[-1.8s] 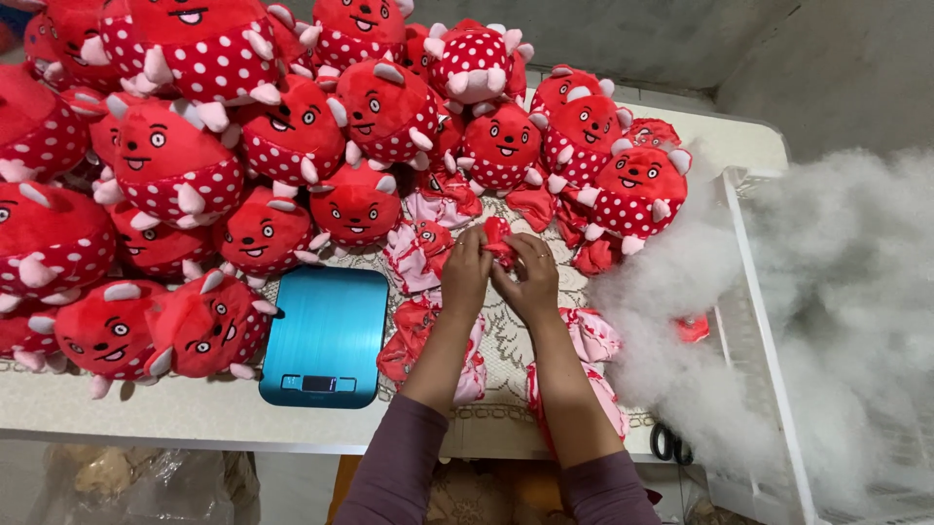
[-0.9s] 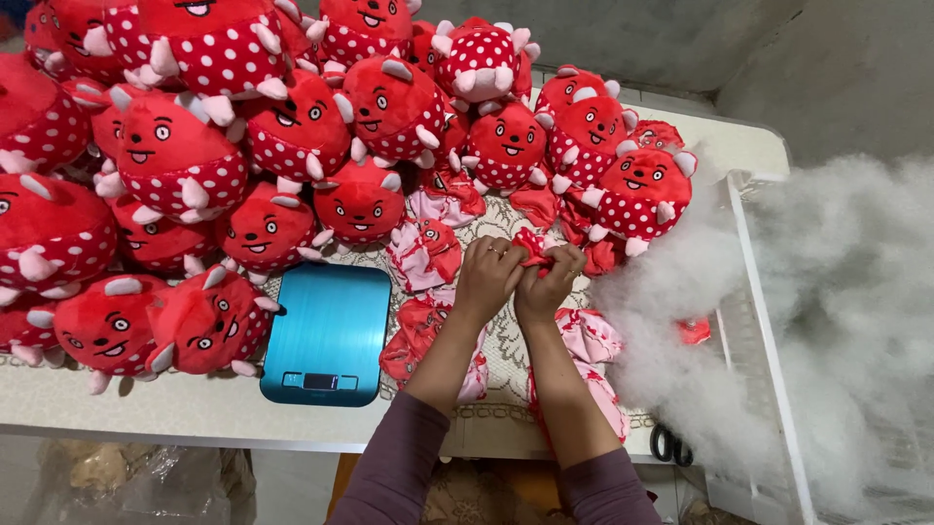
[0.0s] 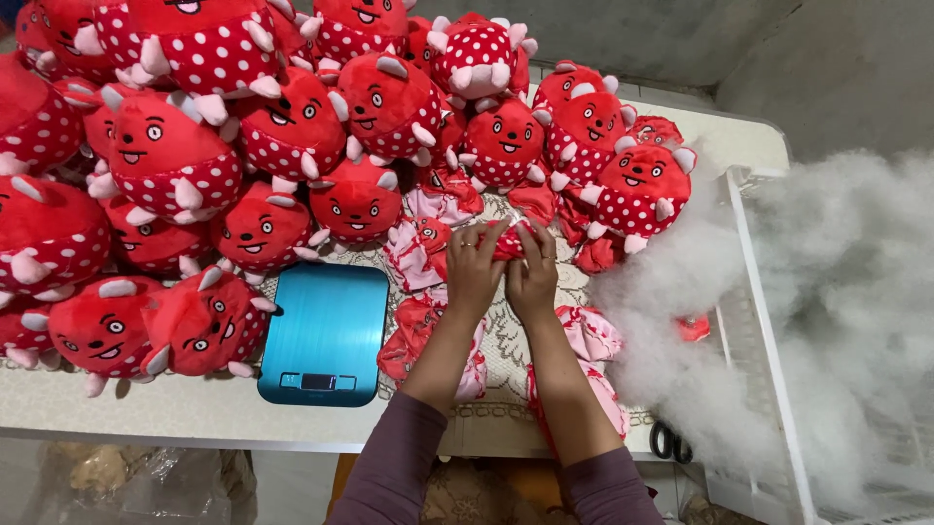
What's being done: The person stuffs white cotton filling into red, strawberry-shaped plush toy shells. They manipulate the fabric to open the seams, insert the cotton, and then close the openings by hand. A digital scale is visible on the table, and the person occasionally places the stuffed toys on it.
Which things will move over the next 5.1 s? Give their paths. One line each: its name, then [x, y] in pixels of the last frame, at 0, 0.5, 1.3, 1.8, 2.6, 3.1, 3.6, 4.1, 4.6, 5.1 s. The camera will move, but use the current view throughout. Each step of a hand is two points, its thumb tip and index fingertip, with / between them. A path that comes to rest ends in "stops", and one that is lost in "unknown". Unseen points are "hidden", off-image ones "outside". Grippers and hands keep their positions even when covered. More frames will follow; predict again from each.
red polka-dot plush toy shell: [506, 239] [528, 242] [492, 238] [490, 241] [505, 241] [505, 241] [511, 238] [509, 227] [501, 230] [500, 232]
left hand: [507, 249]/[507, 219] [504, 251]/[496, 216] [470, 242]/[460, 210] [462, 244]/[456, 207] [493, 258]/[492, 235] [483, 245]/[498, 228] [496, 255]/[499, 223] [466, 239]/[469, 228] [479, 236]/[478, 214] [474, 230]/[479, 223]
right hand: [519, 252]/[518, 225] [535, 243]/[557, 231] [526, 246]/[521, 245] [525, 252]/[536, 231] [519, 250]/[518, 249] [501, 264]/[509, 254] [505, 254]/[511, 243] [557, 249]/[554, 232] [520, 256]/[518, 234] [527, 252]/[527, 257]

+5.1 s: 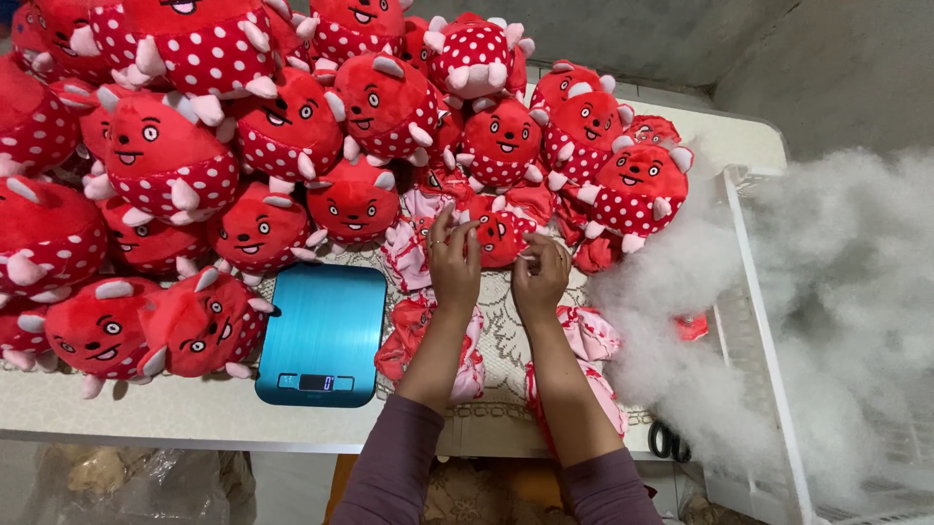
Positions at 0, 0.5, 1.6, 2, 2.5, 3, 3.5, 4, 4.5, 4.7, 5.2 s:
red polka-dot plush toy shell: [498, 232] [500, 236] [510, 242] [508, 240] [525, 239] [499, 236] [514, 253] [515, 242] [508, 248] stops
left hand: [472, 230]/[476, 222] [469, 233]/[473, 226] [506, 251]/[506, 222] [503, 249]/[511, 234] [509, 250]/[506, 233] [486, 244]/[483, 241] [508, 256]/[501, 232] [490, 237]/[481, 244] [504, 246]/[498, 233] [490, 245]/[500, 233] [510, 246]/[502, 239]
right hand: [524, 252]/[525, 256] [494, 252]/[496, 258] [540, 247]/[542, 238] [520, 251]/[543, 229] [558, 252]/[553, 251] [495, 263]/[504, 246] [508, 251]/[535, 232] [517, 265]/[543, 229] [524, 243]/[538, 234] [530, 247]/[537, 237] [516, 247]/[521, 247]

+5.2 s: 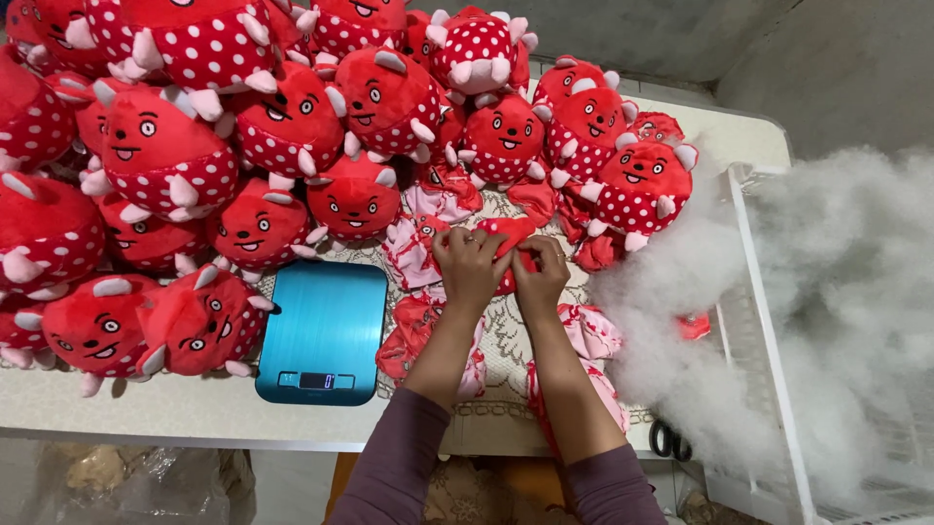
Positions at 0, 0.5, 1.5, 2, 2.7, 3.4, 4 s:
small tuft of white cotton: hidden hidden [613, 290] [607, 291] [613, 290] [619, 290] [548, 255]
left hand: [512, 246]/[503, 238] [486, 242]/[487, 245] [612, 306]/[611, 268] [603, 296]/[601, 282] [619, 288]/[640, 258] [602, 289]/[605, 277] [555, 259]/[533, 252]
right hand: [517, 247]/[523, 247] [511, 254]/[511, 249] [619, 309]/[625, 281] [615, 315]/[620, 269] [619, 291]/[626, 262] [630, 294]/[628, 277] [584, 291]/[590, 272]

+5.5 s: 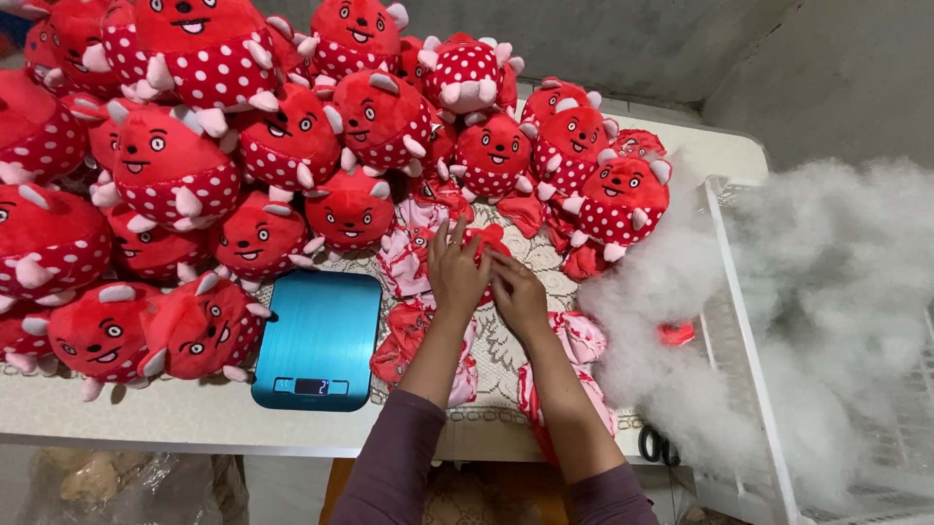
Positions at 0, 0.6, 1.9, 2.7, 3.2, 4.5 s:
red polka-dot plush toy shell: [486, 251] [492, 248] [508, 260] [511, 262] [512, 267] [496, 284]
left hand: [486, 251]/[478, 239] [500, 252]/[498, 239] [502, 260]/[507, 227] [511, 269]/[517, 241] [518, 277]/[525, 253] [585, 295]/[589, 285]
right hand: [491, 277]/[484, 268] [497, 267]/[497, 254] [513, 257]/[518, 233] [515, 256]/[517, 252] [514, 256]/[515, 236] [596, 291]/[595, 282]

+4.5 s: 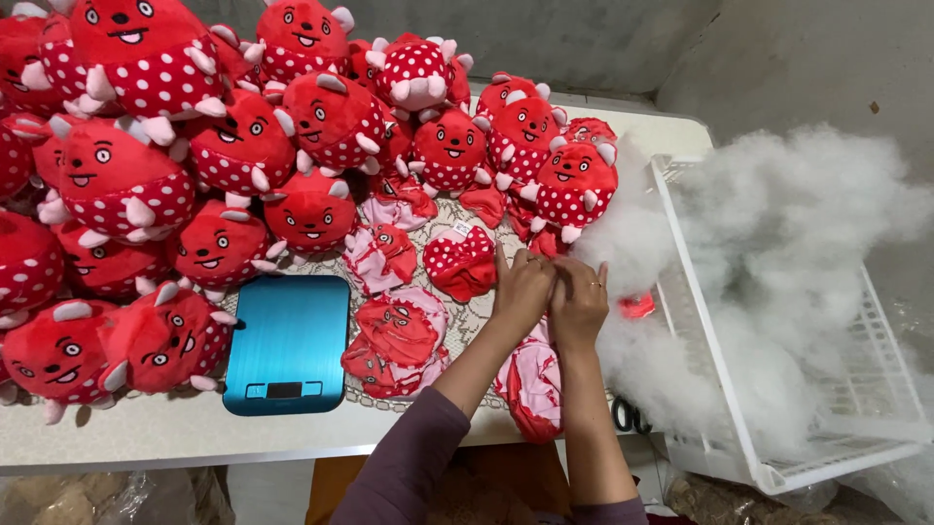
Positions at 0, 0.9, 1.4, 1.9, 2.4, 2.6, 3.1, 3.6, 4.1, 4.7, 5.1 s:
small tuft of white cotton: hidden hidden hidden [520, 250] [511, 249] [505, 258] [494, 254] [466, 284] [467, 275] [476, 279] [482, 272]
left hand: [551, 278]/[554, 269] [545, 284]/[544, 246] [535, 274]/[535, 262] [515, 251]/[509, 245] [513, 248]/[500, 238] [508, 264]/[510, 251] [465, 270]/[470, 239] [473, 282]/[457, 223] [455, 274]/[464, 234] [470, 270]/[471, 246] [471, 271]/[473, 252]
right hand: [560, 273]/[557, 263] [547, 291]/[536, 248] [547, 272]/[535, 248] [576, 269]/[570, 264] [531, 273]/[536, 251] [513, 249]/[513, 220] [499, 260]/[498, 245] [469, 291]/[463, 278] [473, 285]/[469, 268] [486, 287]/[480, 282] [488, 283]/[494, 260]

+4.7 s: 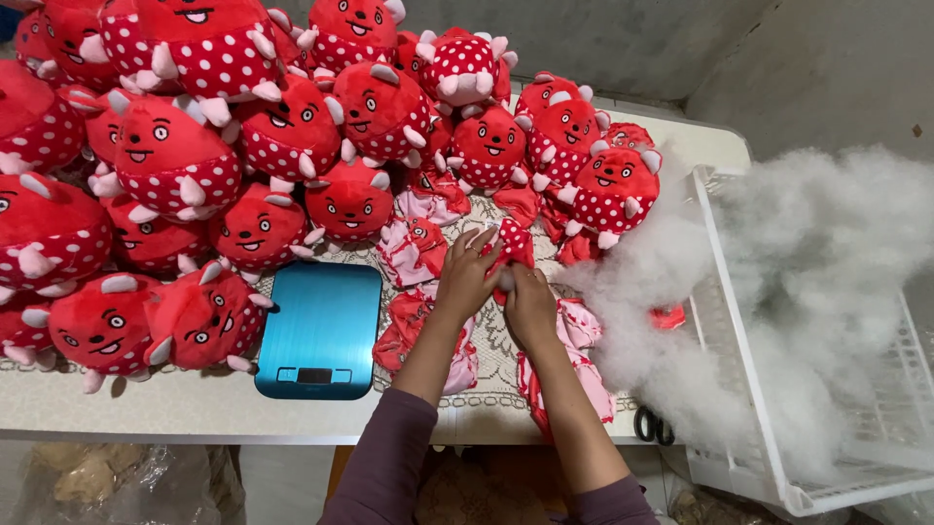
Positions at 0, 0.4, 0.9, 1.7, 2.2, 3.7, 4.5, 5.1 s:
small tuft of white cotton: [505, 277] [512, 271] [511, 259] hidden hidden hidden hidden hidden
left hand: [500, 268]/[503, 244] [501, 269]/[504, 250] [501, 265]/[501, 243] [513, 273]/[520, 252] [488, 259]/[498, 224] [491, 280]/[508, 238] [490, 282]/[508, 233] [489, 264]/[497, 247]
right hand: [515, 286]/[509, 281] [517, 282]/[525, 259] [515, 268]/[521, 243] [525, 254]/[528, 234] [520, 257]/[518, 245] [503, 241]/[505, 236] [504, 236]/[511, 223] [503, 240]/[504, 219]

